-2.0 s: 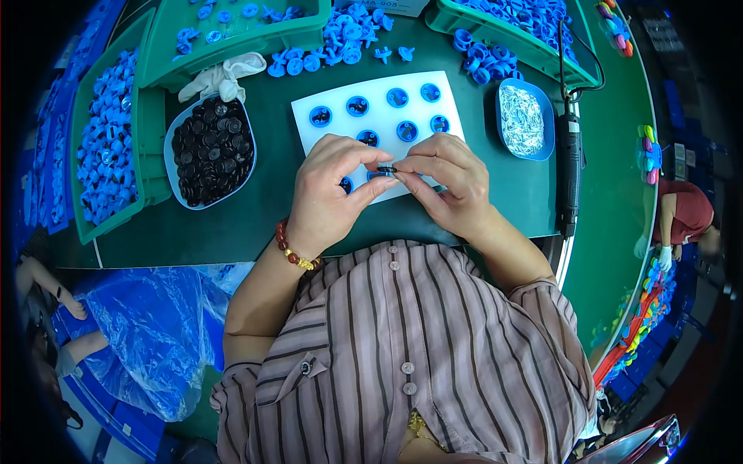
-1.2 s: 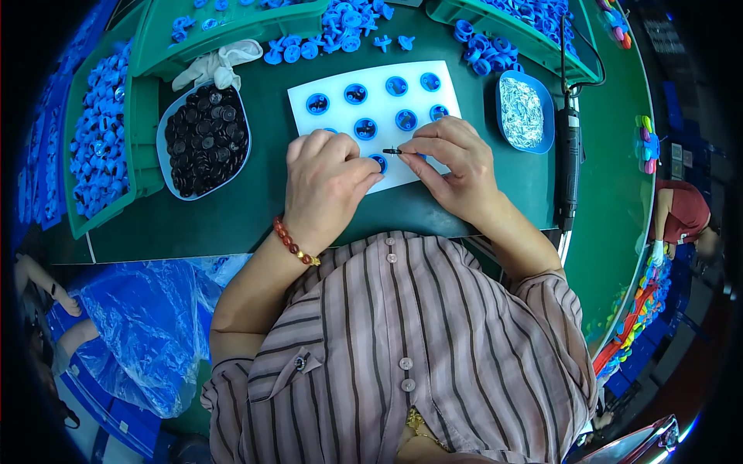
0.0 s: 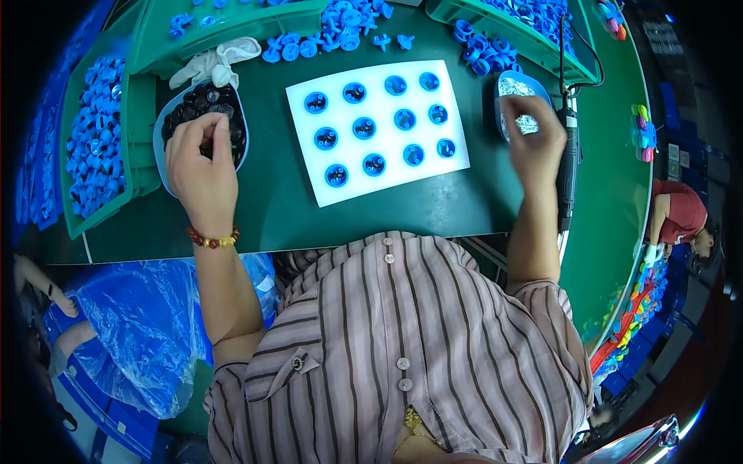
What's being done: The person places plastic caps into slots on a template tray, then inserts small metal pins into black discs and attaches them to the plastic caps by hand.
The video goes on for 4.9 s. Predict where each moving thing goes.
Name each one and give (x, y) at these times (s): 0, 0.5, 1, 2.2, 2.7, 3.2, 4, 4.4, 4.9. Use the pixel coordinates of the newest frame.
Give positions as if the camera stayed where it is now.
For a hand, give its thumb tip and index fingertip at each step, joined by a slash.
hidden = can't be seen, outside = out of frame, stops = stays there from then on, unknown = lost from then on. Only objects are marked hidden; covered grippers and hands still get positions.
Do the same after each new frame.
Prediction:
black disc with metal pin: hidden hidden (343, 138) (391, 152) (390, 165) (414, 141) (423, 142) (431, 134) (422, 112)
left hand: (221, 123)/(218, 120) (230, 117)/(221, 119) (334, 149)/(328, 143) (378, 159)/(381, 151) (390, 180)/(388, 158) (393, 154)/(390, 115) (422, 157)/(430, 130) (395, 133)/(406, 109) (403, 122)/(403, 109)
right hand: (502, 106)/(505, 101) (514, 112)/(518, 109) (499, 122)/(502, 117) (406, 165)/(417, 154) (404, 173)/(412, 165) (429, 150)/(436, 143) (438, 152)/(445, 145) (444, 146)/(453, 141) (437, 123)/(441, 119)

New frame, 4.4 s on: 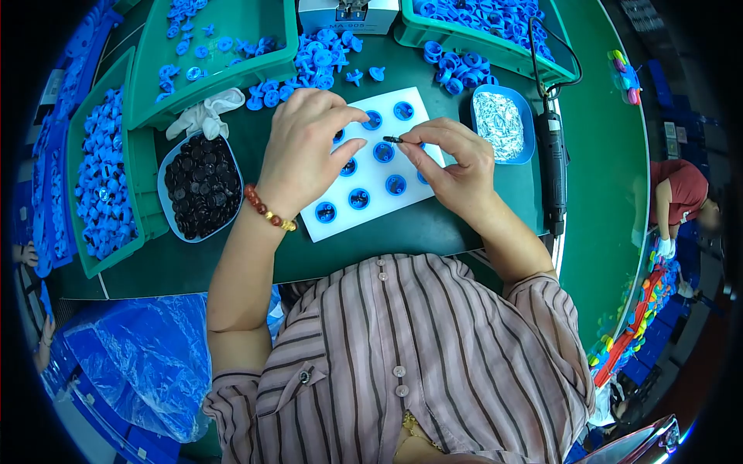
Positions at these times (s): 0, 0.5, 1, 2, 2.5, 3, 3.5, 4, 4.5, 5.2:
black disc with metal pin: (391, 139) (386, 120) (376, 124) (379, 134) stops
left hand: (356, 144)/(361, 119) (367, 134)/(364, 121) (350, 129)/(343, 112) (233, 178)/(229, 172) (233, 184)/(227, 182) unknown
right hand: (402, 148)/(407, 141) (398, 128)/(401, 123) (390, 131)/(389, 126) (495, 136)/(499, 134) (499, 141)/(497, 129) unknown

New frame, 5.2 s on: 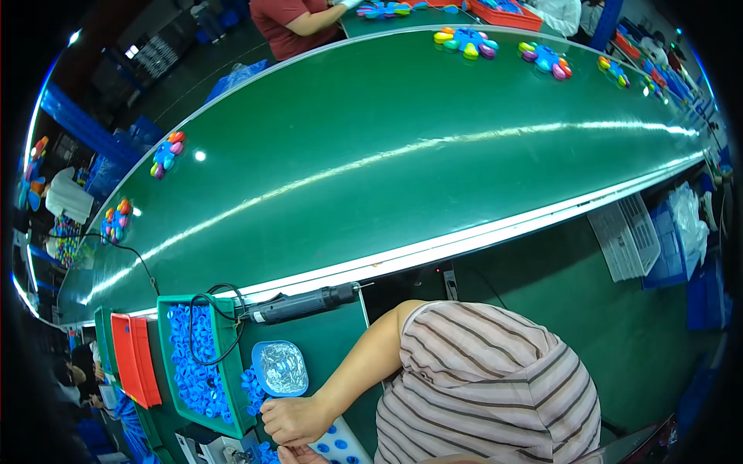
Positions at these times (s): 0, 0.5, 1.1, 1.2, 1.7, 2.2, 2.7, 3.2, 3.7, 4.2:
black disc with metal pin: hidden hidden (282, 448) (284, 449) (291, 445) (299, 449) (302, 448) (310, 437) (305, 433) (311, 439)
left hand: (281, 449)/(283, 439) (302, 438)/(288, 430) (289, 445)/(282, 445) (289, 448)/(283, 447) (296, 445)/(291, 441) (300, 449)/(293, 446) (304, 449)/(288, 447) outside (327, 462)/(319, 462) (331, 446)/(322, 452)
right hand: (288, 446)/(290, 438) (288, 443)/(290, 437) (293, 448)/(292, 446) (296, 450)/(295, 448) (301, 447)/(293, 446) (303, 448)/(296, 447) (304, 448)/(300, 447) (308, 439)/(303, 441) stops

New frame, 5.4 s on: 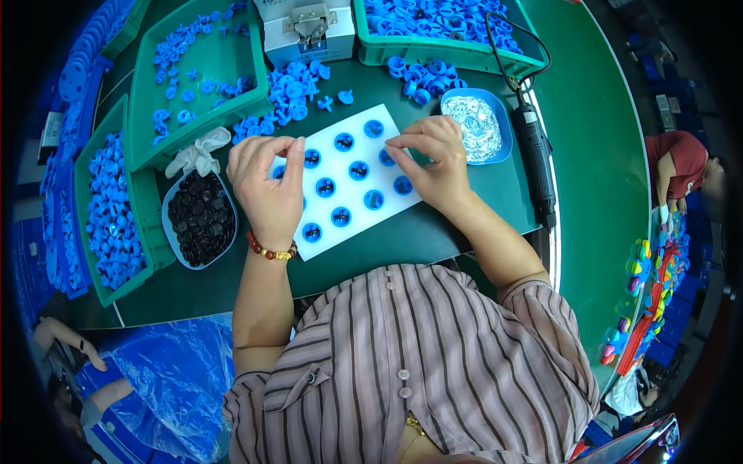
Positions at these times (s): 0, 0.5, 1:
left hand: (300, 143)/(293, 144) (248, 132)/(269, 133) unknown
right hand: (392, 152)/(394, 147) (435, 116)/(434, 121) (685, 381)/(693, 369)

